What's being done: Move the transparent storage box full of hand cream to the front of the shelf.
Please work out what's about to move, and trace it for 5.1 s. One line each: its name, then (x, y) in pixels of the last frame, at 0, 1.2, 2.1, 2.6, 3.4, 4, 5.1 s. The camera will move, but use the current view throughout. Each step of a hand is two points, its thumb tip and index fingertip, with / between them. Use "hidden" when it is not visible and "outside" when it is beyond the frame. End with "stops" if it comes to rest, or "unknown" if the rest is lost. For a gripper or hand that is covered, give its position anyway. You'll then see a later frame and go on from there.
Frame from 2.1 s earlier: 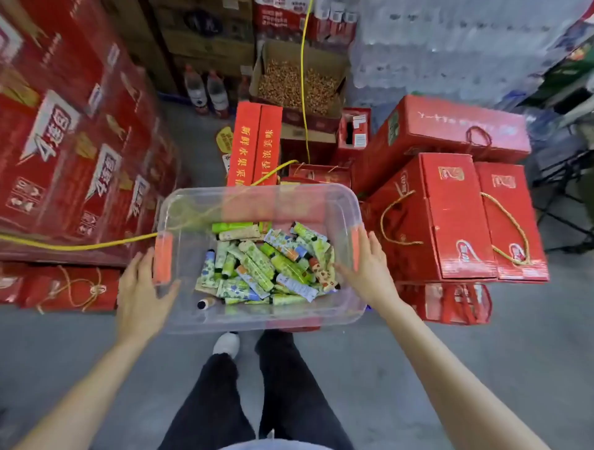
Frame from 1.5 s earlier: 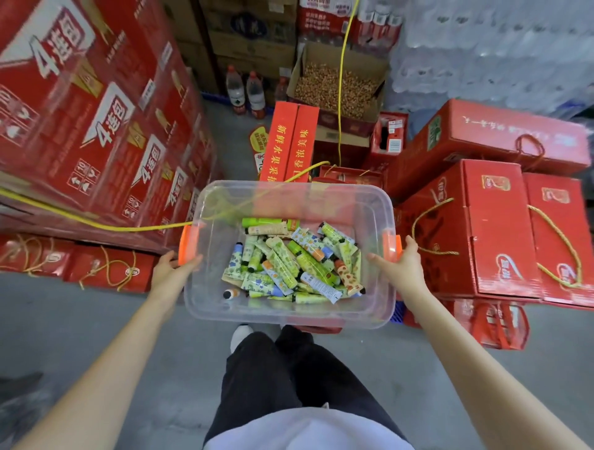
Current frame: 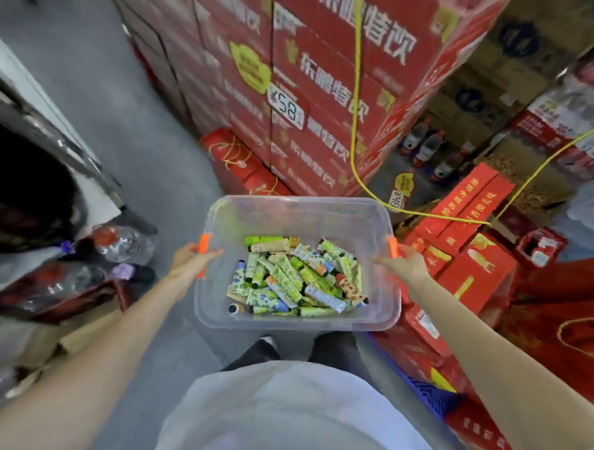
transparent storage box with orange latches: (297, 263) (110, 86) outside outside outside outside outside
left hand: (223, 249)/(212, 247) (53, 98)/(33, 102) outside outside outside outside outside
right hand: (371, 257)/(388, 250) (151, 62)/(162, 44) outside outside outside outside outside

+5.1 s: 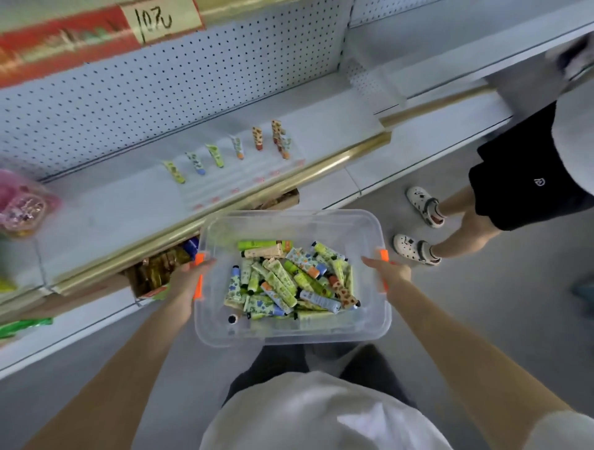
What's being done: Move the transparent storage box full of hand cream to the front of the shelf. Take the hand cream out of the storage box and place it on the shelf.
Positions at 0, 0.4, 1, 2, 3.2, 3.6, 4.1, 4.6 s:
transparent storage box with orange latches: (292, 277) (294, 254) (310, 244) (293, 255) stops
left hand: (215, 259)/(209, 262) (225, 246)/(219, 250) (261, 260)/(241, 269) (261, 267)/(258, 272) (264, 264)/(261, 270) (264, 262)/(260, 266) (265, 262)/(263, 267) (266, 259)/(253, 258)
right hand: (359, 259)/(373, 266) (355, 231)/(367, 238) (350, 212)/(359, 210) (319, 235)/(323, 233) (320, 237)/(325, 235) (317, 235)/(318, 233) (318, 238)/(321, 234) (303, 257)/(309, 252)

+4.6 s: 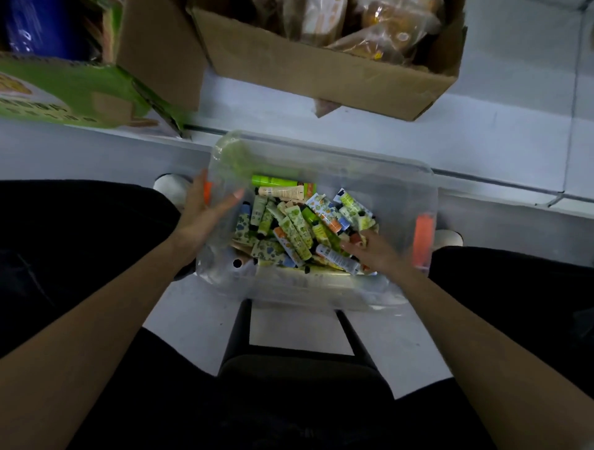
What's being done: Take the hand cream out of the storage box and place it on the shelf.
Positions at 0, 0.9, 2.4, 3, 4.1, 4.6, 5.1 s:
pale blue hand cream tube with barcode: (337, 259) (332, 262) (317, 263) (245, 217) (228, 220) (210, 206) (216, 205)
strawberry hand cream tube: (357, 243) (350, 256) (330, 258) (279, 215) (252, 230) (234, 217) (238, 217)
blue hand cream tube with orange print: (289, 247) (289, 247) (289, 247) hidden (285, 244) (278, 245) (277, 247)
green patterned hand cream tube: (300, 225) (300, 225) (300, 225) hidden (293, 227) (288, 239) (289, 241)
left hand: (244, 190)/(222, 166) (245, 185)/(213, 160) (239, 183)/(211, 164) (268, 187)/(284, 198) (247, 200)/(257, 194) (230, 180)/(243, 184) (237, 179)/(245, 184)
right hand: (334, 244)/(352, 239) (337, 262)/(346, 262) (316, 267)/(321, 266) (249, 230)/(241, 222) (285, 234)/(302, 226) (283, 235)/(288, 237) (271, 243)/(284, 244)

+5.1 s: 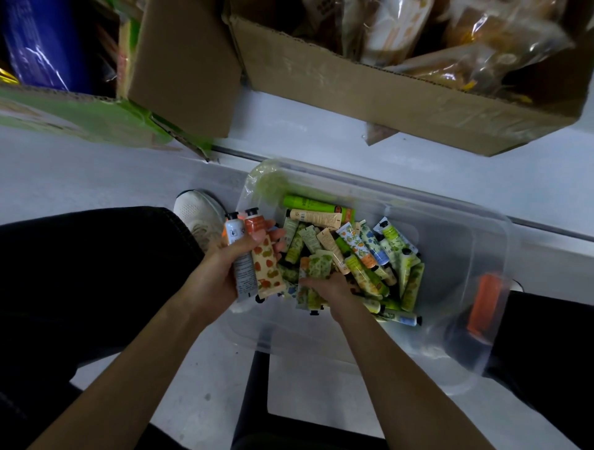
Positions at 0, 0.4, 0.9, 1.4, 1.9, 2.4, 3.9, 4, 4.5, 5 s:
pale blue hand cream tube with barcode: (241, 260) (242, 261) (266, 255) (318, 258) (315, 324) (310, 417) hidden hidden hidden hidden
strawberry hand cream tube: (265, 258) (264, 261) (289, 253) hidden hidden hidden hidden hidden hidden hidden
blue hand cream tube with orange print: (303, 281) (302, 278) (354, 244) (352, 327) (354, 416) outside hidden hidden hidden hidden
green patterned hand cream tube: hidden hidden (378, 281) (438, 305) (484, 449) outside hidden hidden hidden hidden
green patterned hand cream tube: (318, 276) (314, 278) (373, 252) (398, 317) (414, 398) (401, 433) hidden hidden hidden hidden
left hand: (270, 239)/(277, 227) (271, 244)/(278, 230) (286, 223)/(302, 218) (366, 273)/(384, 242) (354, 359)/(400, 306) outside unknown
right hand: (298, 279)/(312, 277) (293, 281)/(307, 279) (345, 256)/(343, 240) (343, 325)/(348, 268) (401, 370)/(372, 340) (390, 395)/(390, 341) unknown

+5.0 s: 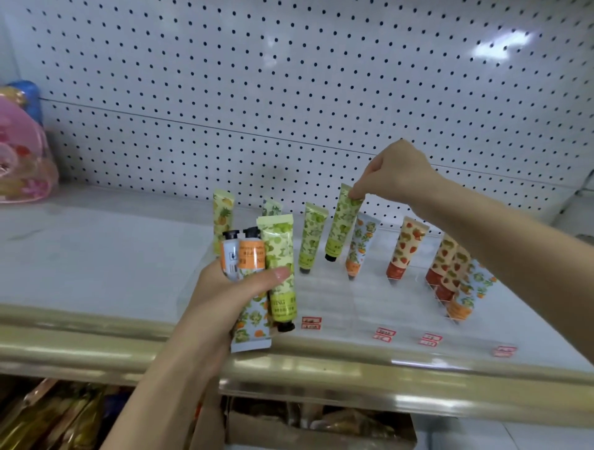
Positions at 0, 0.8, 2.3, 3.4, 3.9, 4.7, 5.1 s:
pale blue hand cream tube with barcode: (230, 260) (219, 261) (245, 264) (235, 270) (222, 273) stops
blue hand cream tube with orange print: (251, 295) (241, 293) (263, 298) (246, 308) (233, 314) (235, 311) (240, 310)
green patterned hand cream tube: (343, 223) (335, 239) (337, 212) stops
green patterned hand cream tube: (280, 272) (268, 271) (294, 277) (350, 236) (336, 249) stops
left hand: (289, 278)/(283, 263) (275, 282)/(269, 256) (302, 286)/(294, 266) (287, 306)/(300, 316) (275, 301)/(279, 311) (277, 293)/(288, 307) (280, 290)/(290, 299)
right hand: (351, 194)/(365, 189) (343, 211)/(353, 208) (329, 209)/(331, 211) (357, 205)/(370, 213) (345, 221)/(358, 231) (339, 227)/(346, 231) (339, 227)/(347, 230)

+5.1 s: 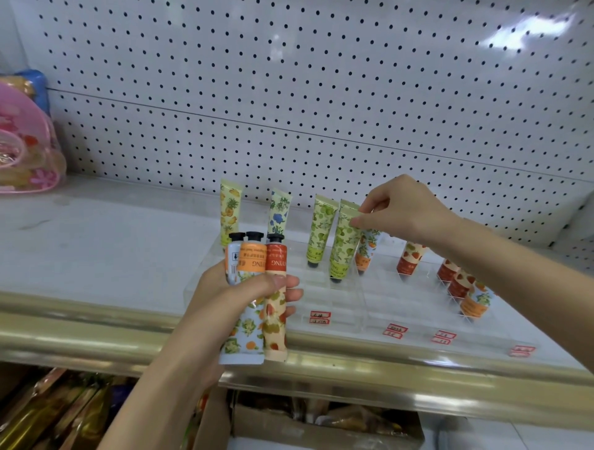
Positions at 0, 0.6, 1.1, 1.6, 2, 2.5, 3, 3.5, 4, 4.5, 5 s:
pale blue hand cream tube with barcode: (233, 263) (257, 259) (295, 261) (314, 273) (341, 277) (358, 292) (347, 308) (346, 307) (352, 307) (359, 314) (365, 317)
strawberry hand cream tube: (275, 302) (310, 290) (351, 284) (403, 292) (438, 273) (486, 250) (459, 245) (449, 241) (442, 249) (442, 251) (463, 265)
blue hand cream tube with orange print: (248, 302) (281, 297) (326, 295) (338, 309) (366, 315) (382, 325) (374, 317) (373, 311) (380, 312) (390, 315) (395, 306)
green patterned hand cream tube: (343, 245) (354, 236) stops
left hand: (289, 283)/(300, 292) (329, 280)/(317, 260) (357, 260)/(358, 250) (376, 284)/(358, 277) (408, 298)/(390, 275) (399, 274)/(392, 285) (385, 296)/(378, 280) (378, 291)/(372, 273) (388, 296)/(382, 272) (401, 298)/(393, 275) (400, 292)/(405, 273)
right hand: (350, 219)/(358, 223) (351, 256)/(353, 261) (357, 301)/(355, 313) (431, 277)/(428, 297) (468, 259)/(472, 264) (492, 213)/(511, 223) (471, 211)/(479, 218) (467, 210)/(466, 216) (451, 219)/(457, 227) (452, 222)/(458, 226) (448, 247)/(452, 254)

